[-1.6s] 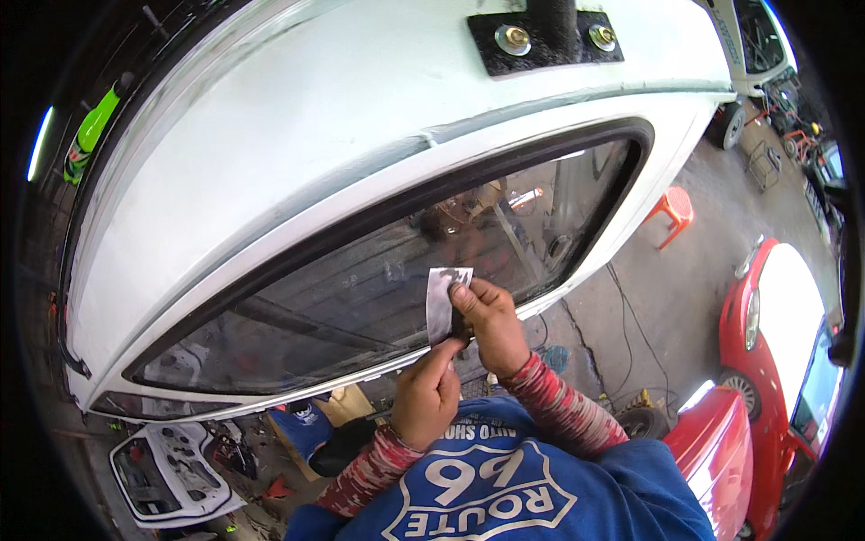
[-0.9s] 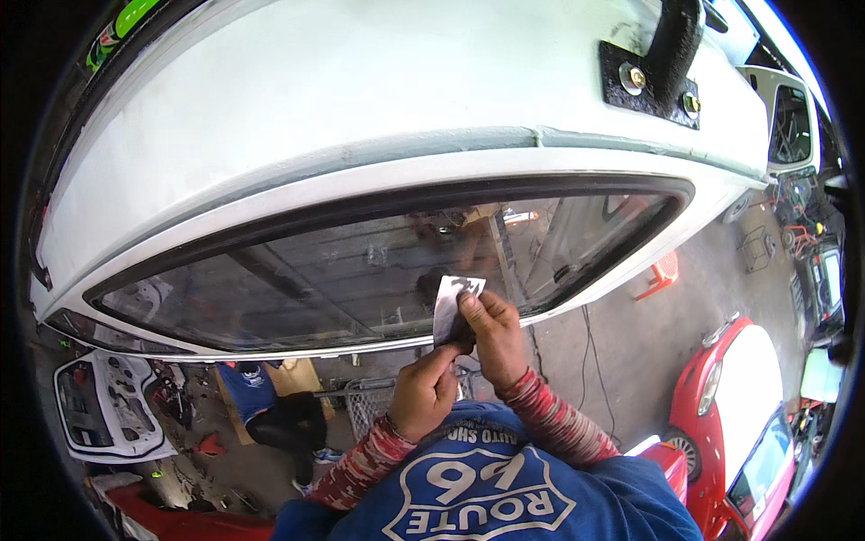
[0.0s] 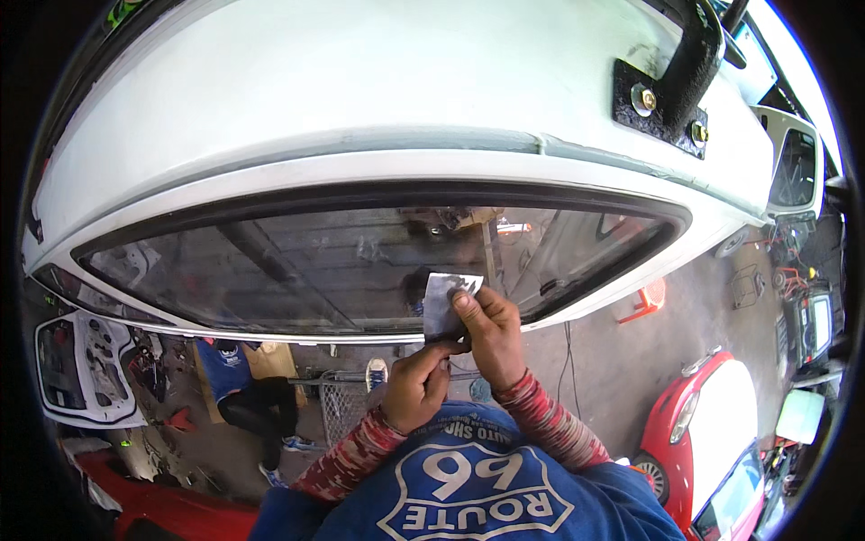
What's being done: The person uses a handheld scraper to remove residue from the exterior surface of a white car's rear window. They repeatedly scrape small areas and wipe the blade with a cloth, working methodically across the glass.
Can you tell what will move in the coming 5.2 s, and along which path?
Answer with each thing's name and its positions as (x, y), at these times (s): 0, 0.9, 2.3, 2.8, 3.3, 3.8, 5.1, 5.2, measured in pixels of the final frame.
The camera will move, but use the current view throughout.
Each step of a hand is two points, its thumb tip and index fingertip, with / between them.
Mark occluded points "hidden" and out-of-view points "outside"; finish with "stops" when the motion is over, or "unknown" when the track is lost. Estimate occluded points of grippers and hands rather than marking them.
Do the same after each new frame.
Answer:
metal scraper with yellow and black handle: (446, 330) (460, 307) (458, 322) (481, 306) (467, 312) (462, 305) (460, 292) (456, 317)
left hand: (441, 362)/(458, 344) (452, 347)/(468, 330) (456, 340)/(473, 330) (470, 347)/(487, 324) (469, 346)/(484, 325) (459, 343)/(476, 331) (452, 331)/(468, 322) (443, 352)/(465, 335)
right hand: (457, 293)/(449, 302) (470, 277)/(462, 287) (469, 281)/(459, 293) (495, 274)/(481, 275) (485, 270)/(476, 290) (482, 266)/(475, 290) (485, 261)/(467, 282) (490, 279)/(469, 293)

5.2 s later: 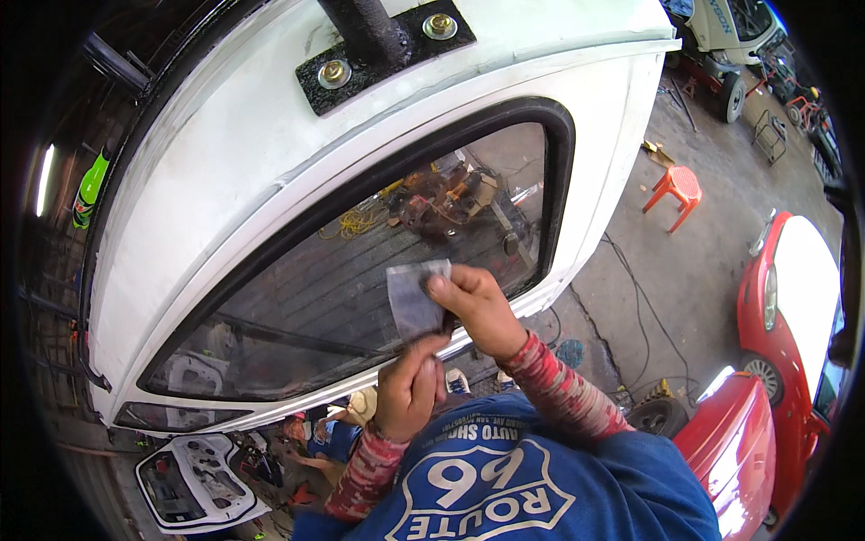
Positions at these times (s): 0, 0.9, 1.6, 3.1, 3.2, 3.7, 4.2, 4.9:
metal scraper with yellow and black handle: (423, 326) (343, 407) (318, 413) (383, 350) (398, 341) (390, 362) (397, 382) (385, 391)
left hand: (427, 360)/(444, 337) (348, 430)/(319, 379) (317, 438)/(325, 414) (390, 369)/(396, 322) (391, 370)/(397, 324) (376, 384)/(402, 339) (372, 410)/(407, 375) (359, 414)/(396, 392)
right hand: (434, 281)/(427, 300) (395, 314)/(417, 278) (388, 319)/(407, 290) (412, 353)/(406, 296) (415, 352)/(410, 295) (446, 322)/(453, 293) (438, 337)/(430, 328) (510, 329)/(501, 333)

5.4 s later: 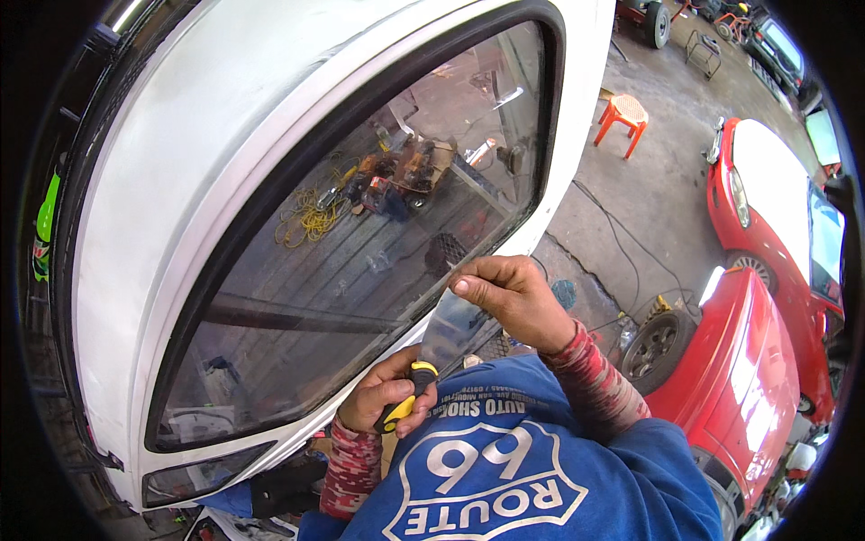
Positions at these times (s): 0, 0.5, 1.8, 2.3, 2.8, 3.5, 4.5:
metal scraper with yellow and black handle: (431, 357) (418, 368) (359, 368) (389, 352) (413, 320) (461, 284) (480, 278)
left hand: (403, 382)/(440, 344) (385, 394)/(417, 357) (324, 407)/(356, 384) (362, 386)/(385, 356) (407, 345)/(407, 301) (468, 303)/(465, 273) (481, 294)/(478, 271)
right hand: (458, 285)/(451, 284) (434, 202)/(464, 133) (401, 223)/(451, 182) (430, 252)/(472, 230) (459, 284)/(467, 266) (460, 273)/(469, 234) (476, 267)/(484, 231)

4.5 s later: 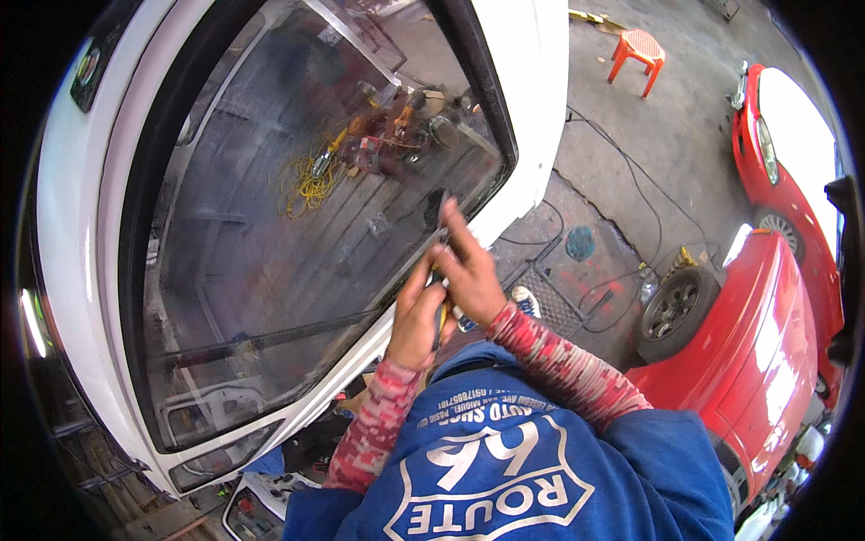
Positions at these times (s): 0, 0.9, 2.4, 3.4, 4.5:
metal scraper with yellow and black handle: (438, 268) (460, 227) (427, 277) (432, 271) (437, 271)
left hand: (435, 290)/(438, 258) (461, 254)/(463, 215) (437, 307)/(425, 261) (442, 302)/(425, 257) (449, 292)/(435, 251)
right hand: (432, 256)/(442, 210) (459, 213)/(469, 163) (426, 265)/(421, 218) (426, 271)/(427, 220) (433, 259)/(432, 214)

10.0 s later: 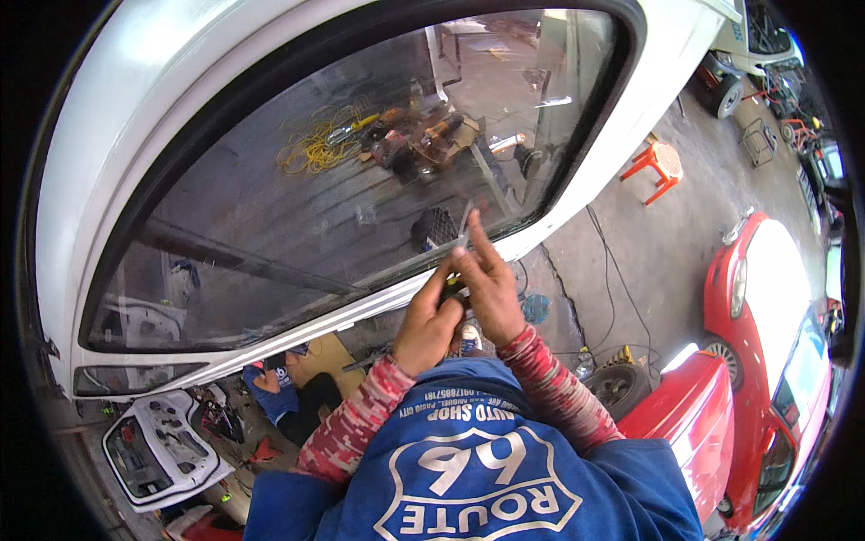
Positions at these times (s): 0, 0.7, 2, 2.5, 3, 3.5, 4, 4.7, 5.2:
metal scraper with yellow and black handle: (456, 268) (460, 262) (448, 269) (451, 262) (452, 263) (448, 265) (459, 257) (472, 249) (410, 326)
right hand: (450, 258)/(466, 219) (449, 255)/(472, 210) (450, 244)/(473, 199) (443, 248)/(464, 200) (447, 250)/(468, 205) (446, 250)/(471, 202) (459, 240)/(483, 191) (475, 225)/(499, 178) (467, 187)/(517, 137)

